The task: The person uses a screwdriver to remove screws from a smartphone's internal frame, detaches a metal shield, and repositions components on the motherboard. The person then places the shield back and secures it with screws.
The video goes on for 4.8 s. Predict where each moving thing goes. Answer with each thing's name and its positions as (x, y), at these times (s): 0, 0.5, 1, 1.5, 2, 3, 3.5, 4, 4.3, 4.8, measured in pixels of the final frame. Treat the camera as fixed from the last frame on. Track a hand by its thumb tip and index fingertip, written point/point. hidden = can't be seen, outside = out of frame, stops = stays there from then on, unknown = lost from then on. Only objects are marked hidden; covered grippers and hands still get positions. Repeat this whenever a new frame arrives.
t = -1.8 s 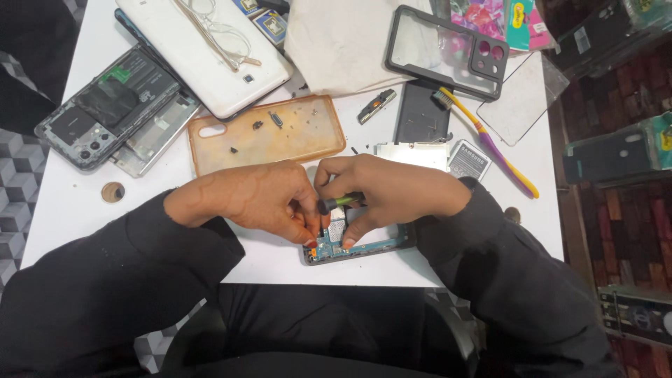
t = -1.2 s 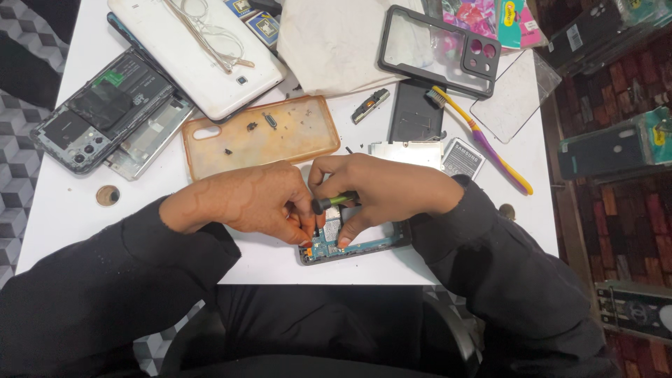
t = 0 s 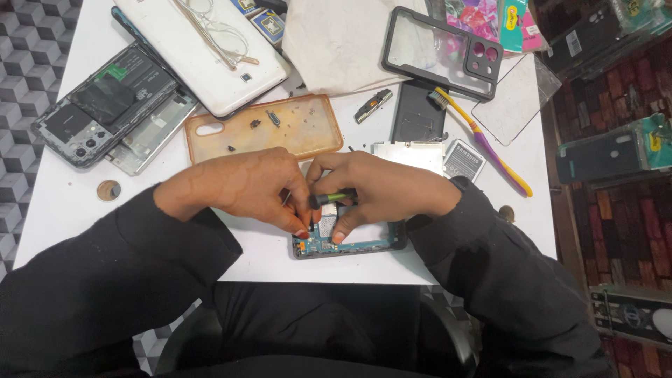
green and black screwdriver: (332, 197) (361, 203) (352, 203) (352, 204) (349, 203) (346, 205) (337, 206) stops
open phone frame with blue motherboard: (348, 228) (373, 227) (364, 227) (363, 228) (360, 228) (357, 229) (347, 229) stops
left hand: (299, 235)/(309, 228) (331, 234)/(336, 225) (317, 232)/(321, 229) (317, 234)/(320, 231) (311, 233)/(317, 229) (320, 237)/(317, 226) (310, 236)/(304, 225) (293, 249)/(303, 237) stops
right hand: (340, 246)/(310, 214) (365, 244)/(344, 212) (358, 244)/(338, 212) (356, 245)/(337, 213) (354, 246)/(332, 214) (349, 247)/(326, 217) (339, 248)/(315, 219) (338, 248)/(319, 217) (342, 247)/(324, 217) (340, 249)/(327, 222)

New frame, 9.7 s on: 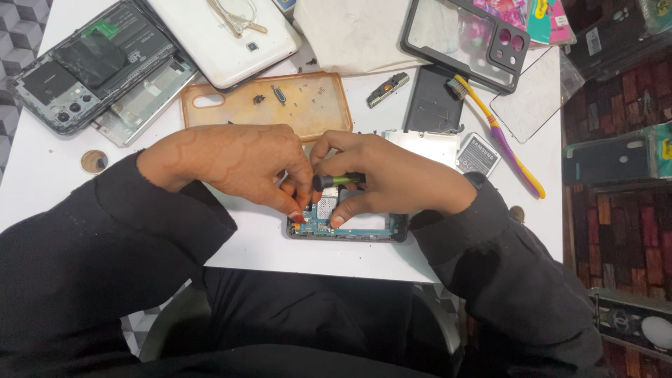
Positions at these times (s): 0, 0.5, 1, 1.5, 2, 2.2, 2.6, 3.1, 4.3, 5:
green and black screwdriver: (339, 182) (339, 178) (328, 180) (321, 178) (320, 175) (315, 171) (309, 167) (309, 165) (315, 164) (343, 143)
open phone frame with blue motherboard: (346, 211) (347, 213) (343, 212) (337, 212) (336, 206) (329, 202) (324, 201) (324, 200) (329, 202) (325, 194)
left hand: (291, 217)/(303, 210) (293, 212)/(302, 207) (291, 207)/(294, 197) (266, 208)/(304, 205) (285, 225)/(292, 204) (280, 222)/(263, 197) (272, 211)/(276, 192) (272, 215)/(275, 191) (274, 212)/(267, 196) (297, 222)/(289, 180)
right hand: (334, 232)/(310, 196) (330, 234)/(312, 196) (303, 214)/(307, 196) (302, 207)/(303, 191) (297, 205)/(287, 184) (303, 220)/(288, 189) (297, 224)/(282, 187) (296, 223)/(279, 184) (301, 222)/(293, 183) (337, 200)/(316, 150)

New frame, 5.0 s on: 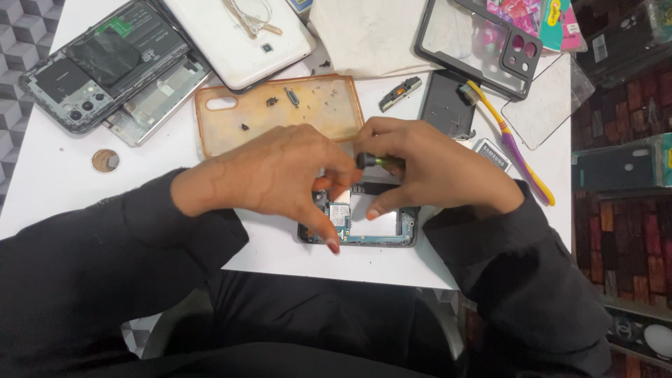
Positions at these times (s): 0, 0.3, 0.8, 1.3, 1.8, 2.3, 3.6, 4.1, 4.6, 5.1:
green and black screwdriver: (379, 161) (405, 165) (430, 177) (421, 182) (400, 190) (400, 219) (346, 225) (337, 219) (335, 216) (338, 202)
open phone frame with blue motherboard: (358, 215) (363, 214) (368, 214) (365, 216) (361, 222) (366, 251) (358, 240) (352, 236) (352, 243) (352, 245)
left hand: (328, 246)/(318, 198) (333, 262)/(373, 186) (341, 254)/(368, 193) (341, 253)/(361, 193) (339, 265)/(354, 208) (325, 293)/(344, 259) (345, 282)/(337, 245) stops
right hand: (371, 222)/(349, 167) (409, 212)/(406, 176) (418, 208)/(411, 182) (417, 222)/(426, 196) (400, 246)/(417, 210) (409, 275)/(414, 241) (332, 239)/(316, 232) (314, 234)/(311, 226) (323, 237)/(316, 223) (319, 229)/(322, 216)

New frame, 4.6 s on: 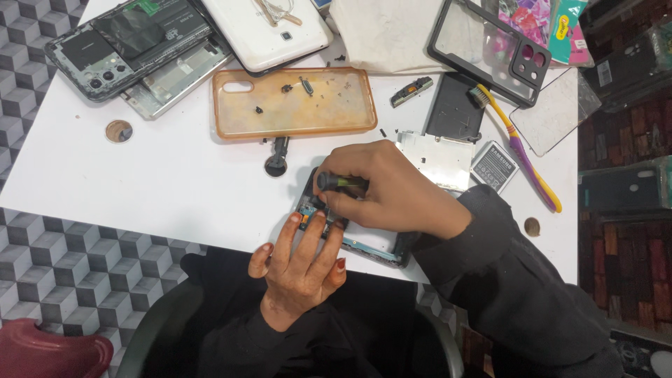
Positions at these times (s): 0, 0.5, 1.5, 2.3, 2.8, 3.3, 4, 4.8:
green and black screwdriver: (342, 183) (347, 169) (356, 159) (337, 172) (348, 178) (338, 190) (322, 196) (325, 198)
right hand: (328, 202)/(322, 190) (325, 194)/(329, 183) (326, 198)/(326, 178) (315, 193)/(319, 180) (326, 204)/(318, 192) (321, 211)/(311, 196) (324, 207)/(313, 194) (335, 190)/(313, 191)

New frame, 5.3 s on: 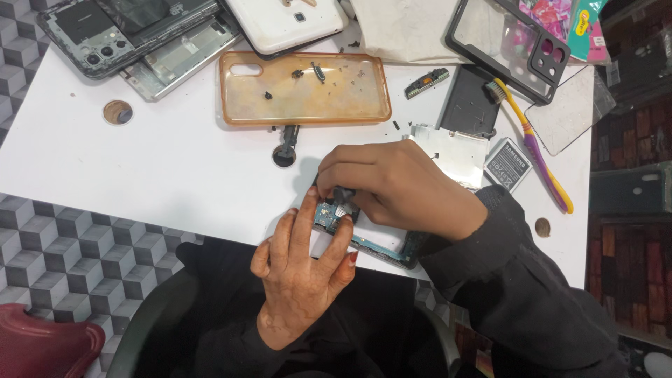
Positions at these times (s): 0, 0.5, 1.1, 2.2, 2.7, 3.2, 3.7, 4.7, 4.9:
green and black screwdriver: (342, 194) (343, 209) (337, 222) (328, 235) (325, 241) (322, 215) (355, 222) (442, 298) (468, 293)
open phone frame with blue motherboard: (363, 215) (362, 211) (358, 209) (351, 209) (349, 214) (344, 223) (363, 232) (376, 236) (375, 230)
left hand: (355, 250)/(347, 217) (356, 250)/(350, 221) (354, 252)/(347, 232) (349, 255)/(336, 235) (347, 258)/(333, 235) (345, 269)/(333, 228) (354, 277)/(333, 241) (328, 273)/(377, 202) (356, 256)/(408, 177)
right hand: (354, 189)/(327, 189) (351, 193)/(321, 197) (334, 210)/(320, 201) (334, 217)/(318, 203) (334, 224)/(328, 213) (350, 204)/(300, 199) (334, 224)/(315, 212) (403, 284)/(413, 261) (415, 291)/(429, 239)

